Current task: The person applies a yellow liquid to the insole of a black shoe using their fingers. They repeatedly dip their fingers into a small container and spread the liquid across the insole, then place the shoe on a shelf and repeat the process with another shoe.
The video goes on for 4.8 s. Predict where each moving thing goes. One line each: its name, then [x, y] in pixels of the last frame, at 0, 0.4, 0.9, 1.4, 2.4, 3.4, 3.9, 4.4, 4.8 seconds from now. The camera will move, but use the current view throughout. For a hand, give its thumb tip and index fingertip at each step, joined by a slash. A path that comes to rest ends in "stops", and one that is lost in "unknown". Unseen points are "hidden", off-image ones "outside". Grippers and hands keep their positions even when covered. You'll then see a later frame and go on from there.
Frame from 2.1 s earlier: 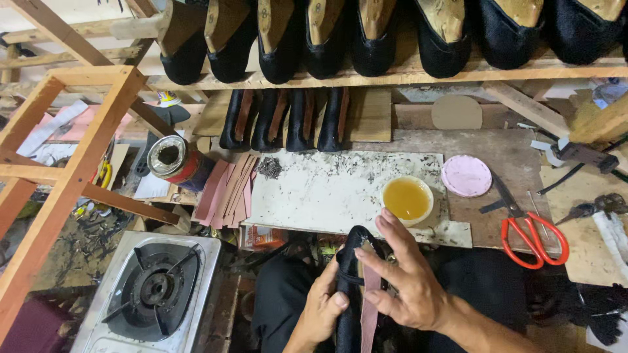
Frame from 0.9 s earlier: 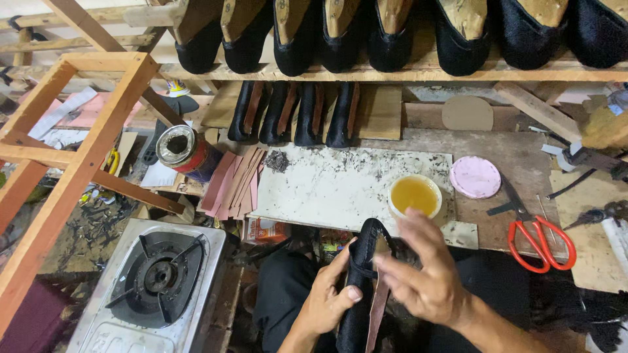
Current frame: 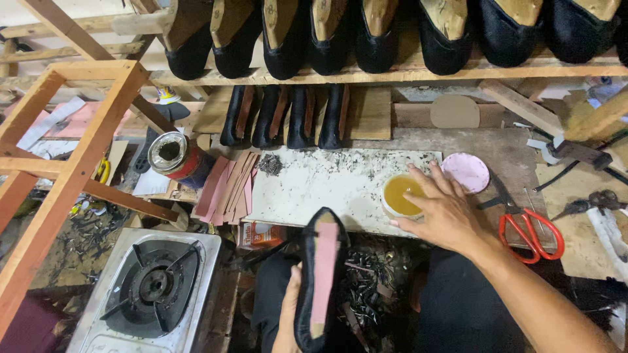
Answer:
black shoe with pink sole strip: [320, 278] [344, 282] [358, 284] [359, 286] [343, 273] [358, 260] [342, 259] [346, 248] [359, 244]
left hand: [293, 267]/[318, 258] [321, 278]/[332, 253] [338, 288]/[351, 251] [337, 279]/[352, 251] [322, 273]/[330, 247] [341, 265]/[344, 232] [324, 261]/[326, 235] [327, 253]/[329, 225] [340, 252]/[341, 221]
right hand: [400, 223]/[408, 193] [395, 239]/[395, 236] [372, 274]/[358, 245] [372, 277]/[357, 259] [405, 218]/[415, 214] [367, 306]/[353, 287] [393, 223]/[401, 199] [393, 252]/[394, 257] [367, 304]/[350, 276]

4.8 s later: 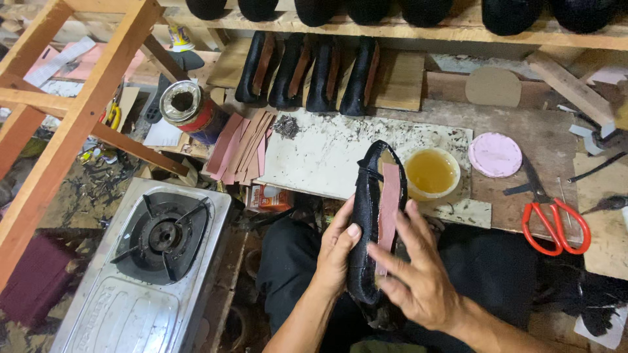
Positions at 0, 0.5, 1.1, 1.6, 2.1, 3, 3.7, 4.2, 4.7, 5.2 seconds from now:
black shoe with pink sole strip: [378, 222] [380, 231] [379, 233] [371, 241] [346, 238] [384, 258] [344, 253] [358, 246] [372, 237] [374, 238]
left hand: [357, 227]/[359, 195] [363, 224]/[377, 201] [360, 221]/[379, 203] [343, 235]/[368, 210] [331, 238]/[331, 201] [378, 264]/[372, 207] [304, 240]/[343, 217] [323, 236]/[349, 207] [345, 229]/[362, 199] [347, 220]/[367, 198]
right hand: [382, 284]/[367, 253] [381, 304]/[365, 283] [380, 309]/[364, 288] [403, 234]/[397, 216] [429, 199]/[441, 186] [396, 231]/[386, 209] [419, 204]/[433, 175] [418, 225]/[417, 228] [370, 290]/[355, 261] [371, 307]/[354, 286]

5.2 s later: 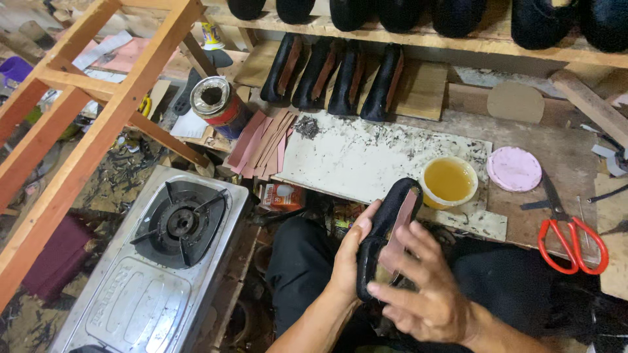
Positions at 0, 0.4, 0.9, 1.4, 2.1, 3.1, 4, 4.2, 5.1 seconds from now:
black shoe with pink sole strip: [389, 240] [392, 241] [391, 244] [387, 241] [370, 236] [385, 242] [390, 247] [374, 248] [387, 256]
left hand: [363, 220]/[383, 201] [362, 217]/[388, 203] [364, 215]/[394, 208] [365, 224]/[383, 202] [339, 234]/[357, 202] [364, 231]/[371, 204] [369, 253]/[377, 217] [351, 244]/[363, 215] [367, 244]/[386, 220]
right hand: [383, 305]/[368, 283] [384, 303]/[371, 285] [378, 309]/[369, 295] [380, 313]/[371, 294] [413, 245]/[412, 233] [391, 266]/[382, 232] [402, 257]/[392, 239] [417, 233]/[415, 218] [410, 247]/[411, 200]

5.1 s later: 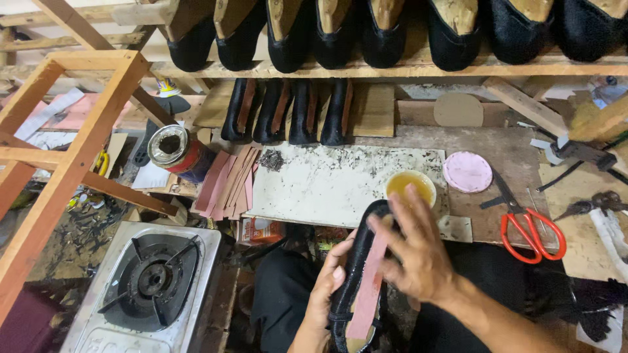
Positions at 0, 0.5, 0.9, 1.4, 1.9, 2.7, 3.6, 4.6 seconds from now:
black shoe with pink sole strip: [361, 277] [362, 271] [364, 278] [365, 277] [366, 275] [342, 262] [349, 266] [360, 259]
left hand: [339, 269]/[356, 240] [340, 268]/[352, 238] [340, 279]/[357, 249] [346, 285]/[358, 250] [347, 289]/[356, 251] [319, 266]/[311, 221] [318, 278]/[341, 251] [335, 258]/[356, 240]
right hand: [378, 266]/[372, 219] [372, 300]/[357, 277] [385, 259]/[375, 244] [393, 248]/[387, 228] [392, 245]/[391, 223] [392, 273]/[386, 233] [402, 217]/[411, 194] [359, 324]/[340, 310]

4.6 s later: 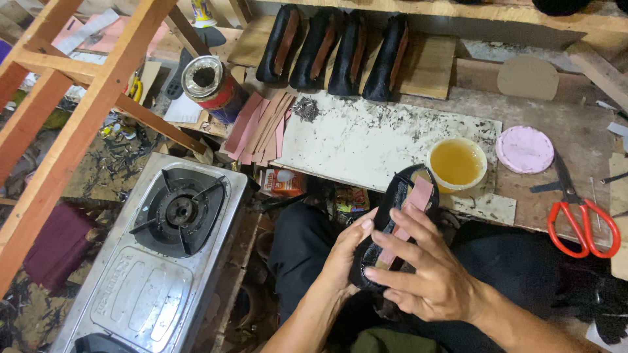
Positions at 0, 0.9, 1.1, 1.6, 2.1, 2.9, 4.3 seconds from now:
black shoe with pink sole strip: [394, 227] [384, 223] [375, 226] [361, 243] [385, 245] [370, 241] [381, 236]
left hand: [369, 222]/[391, 207] [351, 228]/[378, 200] [339, 235]/[362, 205] [323, 255]/[347, 224] [351, 257]/[372, 223] [335, 256]/[355, 222] [349, 249]/[366, 213]
right hand: [386, 292]/[369, 274] [388, 291]/[373, 266] [415, 241]/[412, 225] [460, 186]/[464, 184] [438, 234]/[421, 196] [456, 189]/[462, 183] [419, 218]/[412, 189]

